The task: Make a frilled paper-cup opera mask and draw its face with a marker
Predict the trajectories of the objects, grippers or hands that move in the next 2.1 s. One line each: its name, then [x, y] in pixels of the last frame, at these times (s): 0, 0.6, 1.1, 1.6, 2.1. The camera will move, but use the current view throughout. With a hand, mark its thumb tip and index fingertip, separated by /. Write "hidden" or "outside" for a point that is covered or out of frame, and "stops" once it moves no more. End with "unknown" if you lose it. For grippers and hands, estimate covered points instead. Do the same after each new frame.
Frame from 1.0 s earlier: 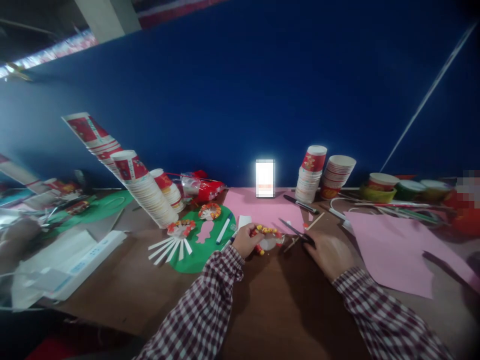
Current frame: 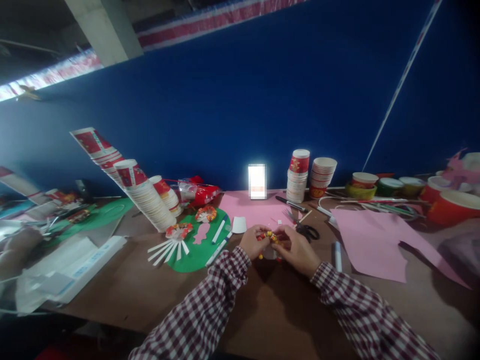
left hand: [271, 239]/[271, 232] [273, 241]/[274, 232] [266, 236]/[266, 228] [267, 236]/[261, 230] [266, 243]/[263, 236]
right hand: [274, 243]/[275, 234] [277, 239]/[277, 237] [281, 231]/[274, 232] [277, 237]/[276, 230] [274, 239]/[273, 232]

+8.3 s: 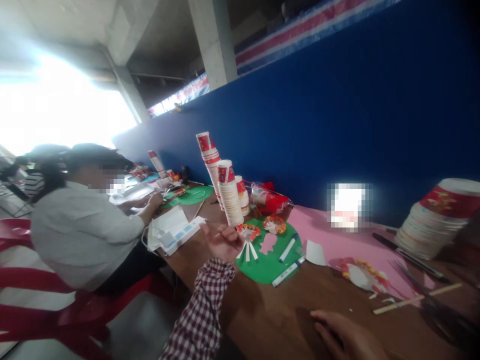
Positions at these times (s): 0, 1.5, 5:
left hand: [205, 224]/[228, 230] [294, 247]/[291, 243] unknown

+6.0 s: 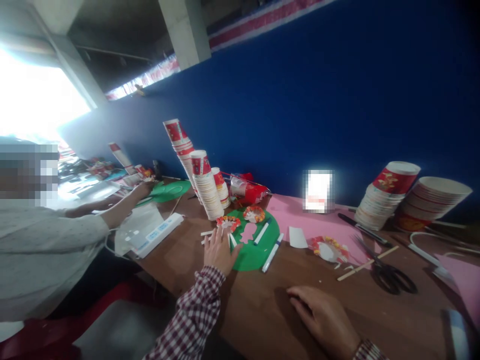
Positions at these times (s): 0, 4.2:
left hand: [239, 244]/[229, 229] [336, 280]/[344, 268]
right hand: [295, 300]/[287, 297] [327, 273]/[325, 291]

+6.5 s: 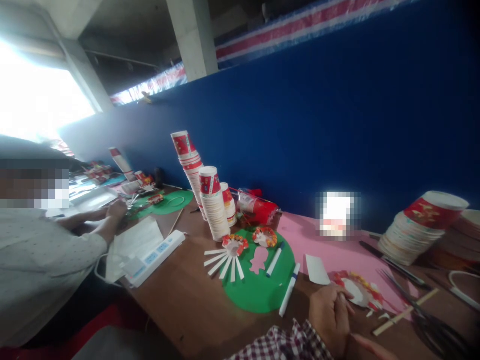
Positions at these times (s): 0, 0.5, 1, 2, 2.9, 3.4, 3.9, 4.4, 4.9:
white marker with dark blue tip: [289, 290] [289, 290] [289, 290] [289, 290] [289, 290] [289, 290] [289, 290] [290, 281] outside
white marker cap: [297, 268] [297, 268] [297, 268] [297, 268] [297, 268] [297, 268] [297, 268] [294, 264] [362, 320]
left hand: [343, 296]/[355, 299] [349, 301]/[360, 306] [354, 310]/[364, 311] [370, 330]/[374, 325] outside/[382, 359] outside [308, 329]/[313, 318] [294, 295]/[295, 284] outside

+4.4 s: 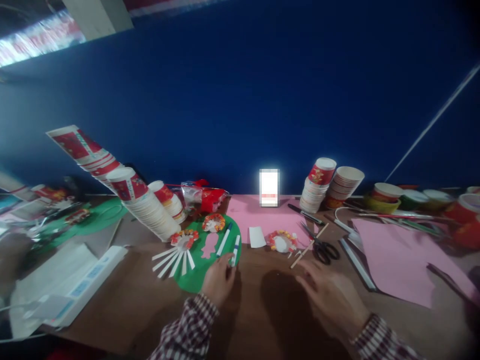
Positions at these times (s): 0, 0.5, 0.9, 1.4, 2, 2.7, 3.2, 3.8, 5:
frilled paper-cup mask: [281, 242] [281, 242] [281, 242] [281, 242] [281, 242] [284, 259] stops
white marker with dark blue tip: [234, 256] [277, 300] [310, 301] [350, 285] [344, 276] [325, 253] [320, 254] [316, 270] [344, 261]
white marker cap: [238, 240] [279, 266] [270, 288] [247, 271] [244, 252] [241, 235] stops
left hand: [234, 267]/[236, 257] [274, 314]/[276, 299] [272, 297]/[279, 278] [249, 273]/[251, 267] [268, 247]/[268, 237] [281, 271]/[283, 268] [277, 275]/[282, 269] [283, 284]/[285, 273] [288, 291]/[285, 281]
right hand: [302, 275]/[298, 265] [280, 307]/[270, 289] [301, 303]/[295, 295] [345, 281]/[340, 286] [340, 272]/[332, 268] [312, 248]/[314, 251] [305, 251]/[304, 248] [305, 263]/[299, 249] [328, 251]/[327, 241]

